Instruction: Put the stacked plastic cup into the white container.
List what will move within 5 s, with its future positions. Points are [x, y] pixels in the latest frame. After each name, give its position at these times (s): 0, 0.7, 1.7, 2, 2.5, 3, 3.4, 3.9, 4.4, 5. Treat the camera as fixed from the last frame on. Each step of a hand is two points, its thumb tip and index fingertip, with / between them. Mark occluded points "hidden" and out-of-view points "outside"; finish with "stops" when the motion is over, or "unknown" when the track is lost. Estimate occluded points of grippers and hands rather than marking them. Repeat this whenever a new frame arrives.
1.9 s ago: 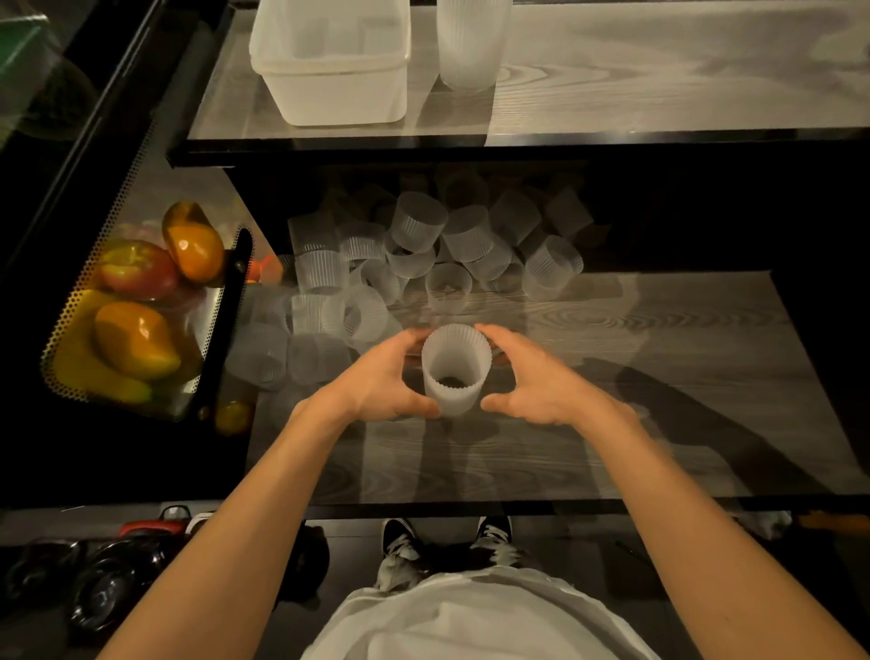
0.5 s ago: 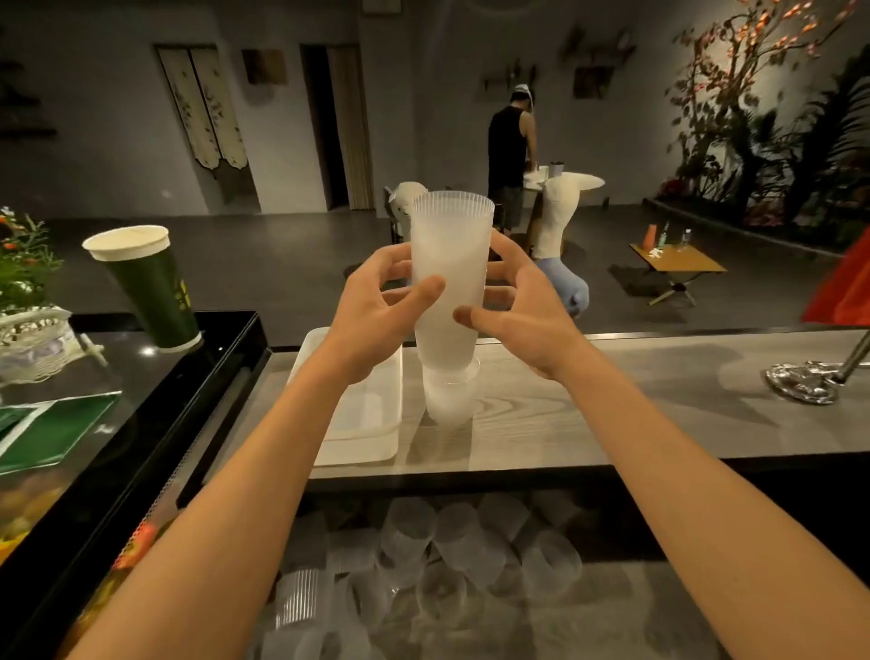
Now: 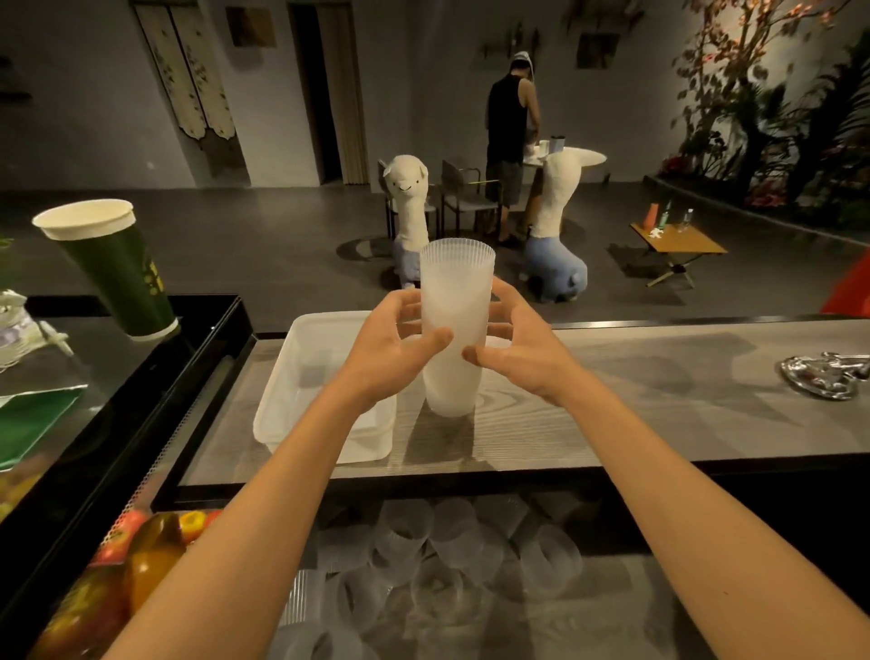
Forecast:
tall stack of ribbed plastic cups: [455, 324] [460, 354] stops
left hand: [454, 329]/[431, 295] [421, 501]/[422, 497] outside outside outside outside outside outside outside outside
right hand: [462, 356]/[476, 279] [438, 493]/[439, 489] outside outside outside outside outside outside outside/[351, 604] outside/[363, 602]

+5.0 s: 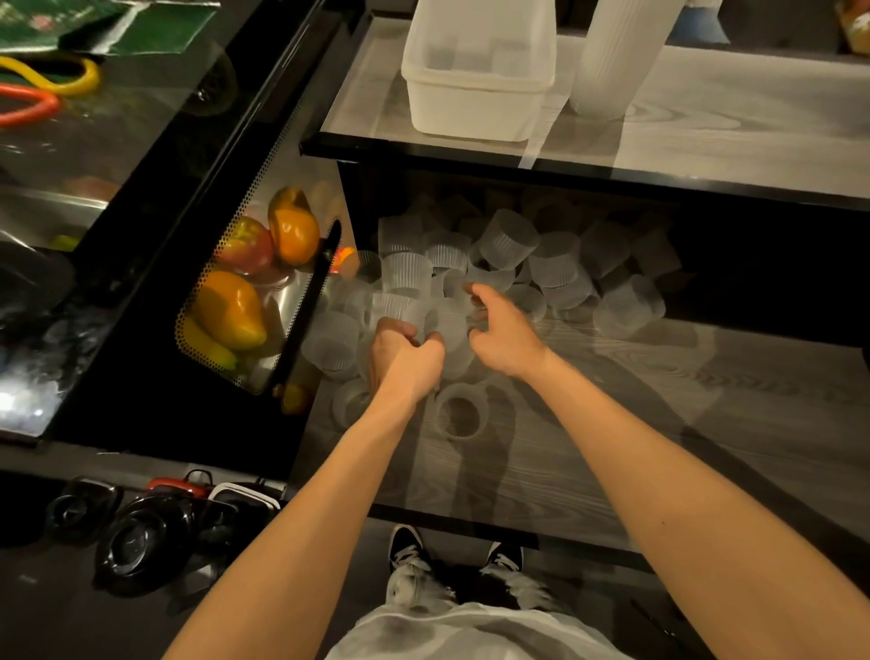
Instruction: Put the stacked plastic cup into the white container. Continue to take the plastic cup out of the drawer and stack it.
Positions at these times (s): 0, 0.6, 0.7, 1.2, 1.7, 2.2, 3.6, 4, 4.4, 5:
tall stack of ribbed plastic cups: [623, 54] [623, 54] [623, 54] outside outside outside outside stops
translucent ribbed plastic cup: [443, 325] [443, 325] [443, 325] [443, 325] [443, 325] [443, 325] [451, 324] [458, 339] [459, 343] [459, 324]
left hand: [432, 331]/[413, 327] [521, 199]/[513, 183] [548, 147]/[536, 121] outside outside outside [436, 331]/[416, 302] [440, 335]/[424, 309] [431, 323]/[428, 319] [440, 322]/[446, 329]
right hand: [471, 333]/[469, 287] [543, 207]/[532, 197] [573, 163]/[566, 150] [674, 3]/outside outside outside [470, 349]/[474, 300] [484, 373]/[475, 320] [463, 373]/[484, 325] [476, 365]/[486, 319]

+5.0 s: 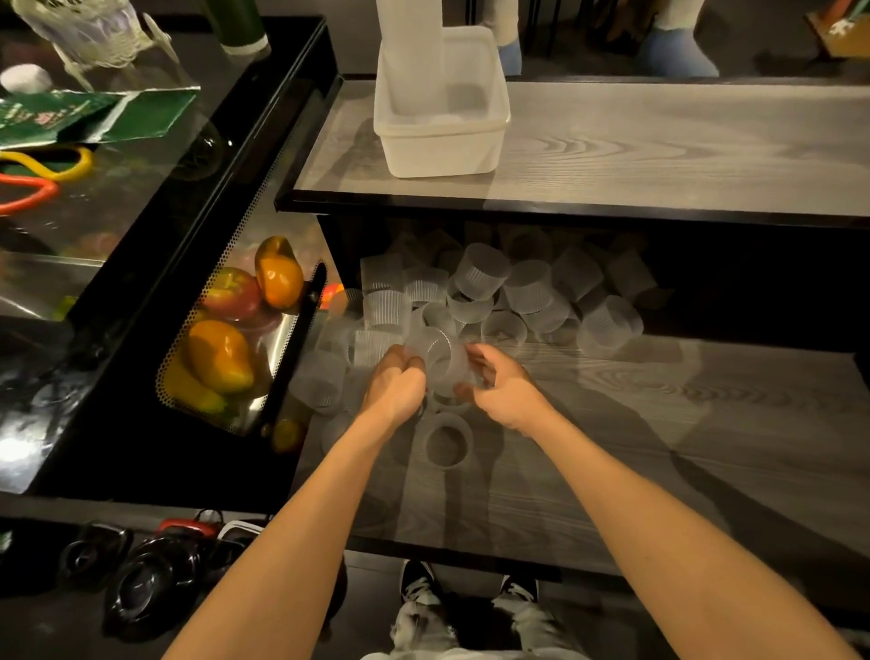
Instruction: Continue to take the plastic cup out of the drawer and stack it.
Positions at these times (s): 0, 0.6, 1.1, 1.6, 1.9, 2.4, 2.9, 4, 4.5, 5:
translucent ribbed plastic cup: [438, 357] [453, 367] [450, 381] [452, 386] [449, 385] [457, 356] [451, 427] hidden hidden hidden
translucent ribbed plastic cup: hidden [367, 390] [367, 390] [367, 390] [367, 390] [367, 390] [367, 390] [371, 398] [385, 395] [454, 407]
left hand: [416, 357]/[423, 363] [440, 361]/[441, 360] [444, 368]/[430, 363] [433, 376]/[428, 373] [433, 380]/[430, 378] [427, 344]/[433, 347] [421, 418]/[429, 414] [350, 407]/[350, 398] [347, 379]/[351, 378] [424, 401]/[422, 401]
right hand: [455, 396]/[464, 350] [469, 396]/[472, 354] [463, 413]/[472, 369] [483, 406]/[472, 361] [486, 387]/[475, 367] [477, 329]/[475, 341] [470, 401]/[472, 411] [394, 407]/[393, 373] [392, 418]/[400, 372] [474, 444]/[473, 405]

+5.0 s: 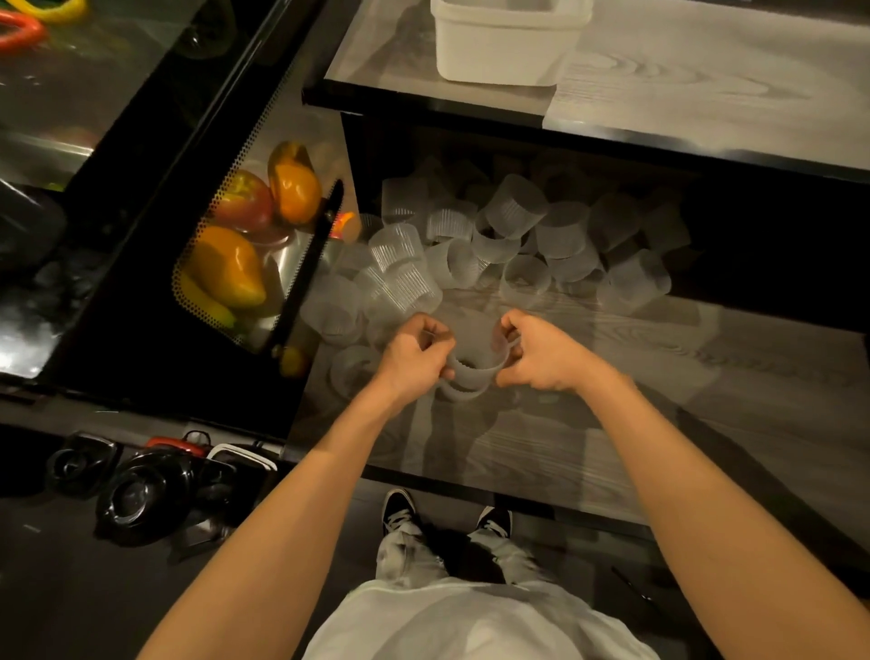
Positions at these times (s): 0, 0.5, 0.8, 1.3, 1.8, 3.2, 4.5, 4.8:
translucent ribbed plastic cup: [476, 346] [467, 362] [467, 362] [467, 362] hidden hidden hidden hidden
translucent ribbed plastic cup: [412, 287] [412, 287] [462, 317] [472, 298] [475, 351] [467, 368] hidden hidden
translucent ribbed plastic cup: hidden hidden hidden hidden [391, 317] [432, 315] [468, 370] [468, 370]
translucent ribbed plastic cup: [355, 372] [355, 372] [355, 372] [355, 372] [355, 372] hidden [364, 351] [438, 339]
left hand: [447, 336]/[446, 336] [418, 333]/[413, 326] [428, 316]/[425, 310] [443, 288]/[448, 283] [453, 334]/[455, 326] [404, 298]/[410, 294] [347, 365]/[342, 341] [405, 312]/[416, 301]
right hand: [494, 384]/[497, 346] [505, 343]/[496, 314] [487, 323]/[485, 297] [497, 278]/[494, 276] [506, 342]/[495, 345] [448, 292]/[444, 284] [370, 366]/[379, 354] [462, 314]/[459, 320]

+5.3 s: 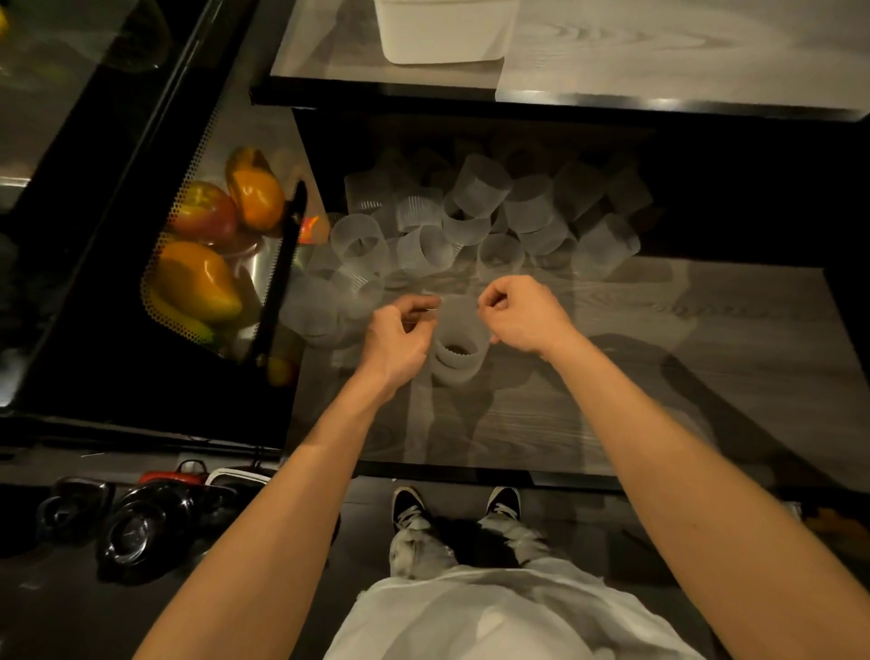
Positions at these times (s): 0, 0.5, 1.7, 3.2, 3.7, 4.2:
translucent ribbed plastic cup: [311, 306] [311, 306] [351, 343] [366, 352] [366, 352] [370, 340]
translucent ribbed plastic cup: hidden hidden hidden [368, 292] [374, 345] [374, 335]
left hand: [433, 315]/[443, 300] [342, 336]/[312, 335] [329, 332]/[333, 343] [346, 290]/[337, 275] [349, 326]/[350, 319] [343, 308]/[352, 319]
right hand: [482, 310]/[477, 314] [364, 326]/[348, 291] [375, 334]/[363, 320] [387, 275]/[378, 267] [396, 321]/[395, 327] [384, 316]/[374, 305]

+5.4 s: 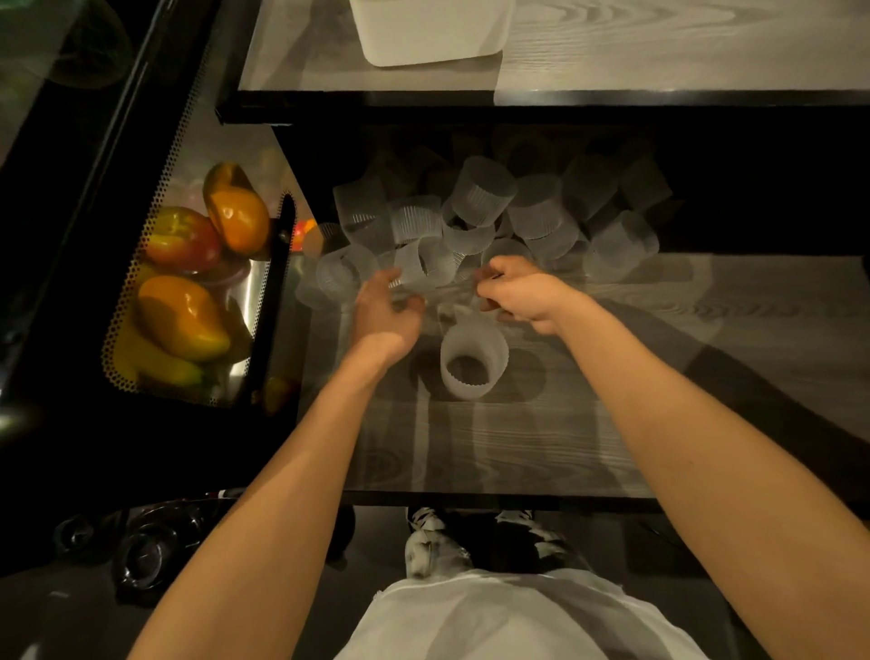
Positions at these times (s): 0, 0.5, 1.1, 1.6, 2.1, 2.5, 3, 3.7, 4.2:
translucent ribbed plastic cup: [428, 263] [435, 271] [465, 269] [476, 328] [477, 342] [475, 345] [475, 345] hidden hidden
translucent ribbed plastic cup: [481, 191] [481, 191] [481, 191] [481, 191] [481, 191] [481, 191] [476, 187] [476, 327] [475, 347]
left hand: [419, 293]/[401, 268] [426, 273]/[409, 257] [435, 269]/[435, 260] [442, 328]/[445, 318] [449, 323]/[450, 327] [458, 236]/[448, 228] [453, 184]/[436, 163] [456, 312]/[454, 304] [457, 299]/[454, 290]
right hand: [477, 287]/[472, 282] [461, 269]/[462, 262] [496, 258]/[488, 258] [513, 327]/[506, 316] [513, 342]/[510, 329] [510, 236]/[512, 229] [510, 174]/[502, 186] [510, 342]/[513, 325] [495, 319]/[507, 313]

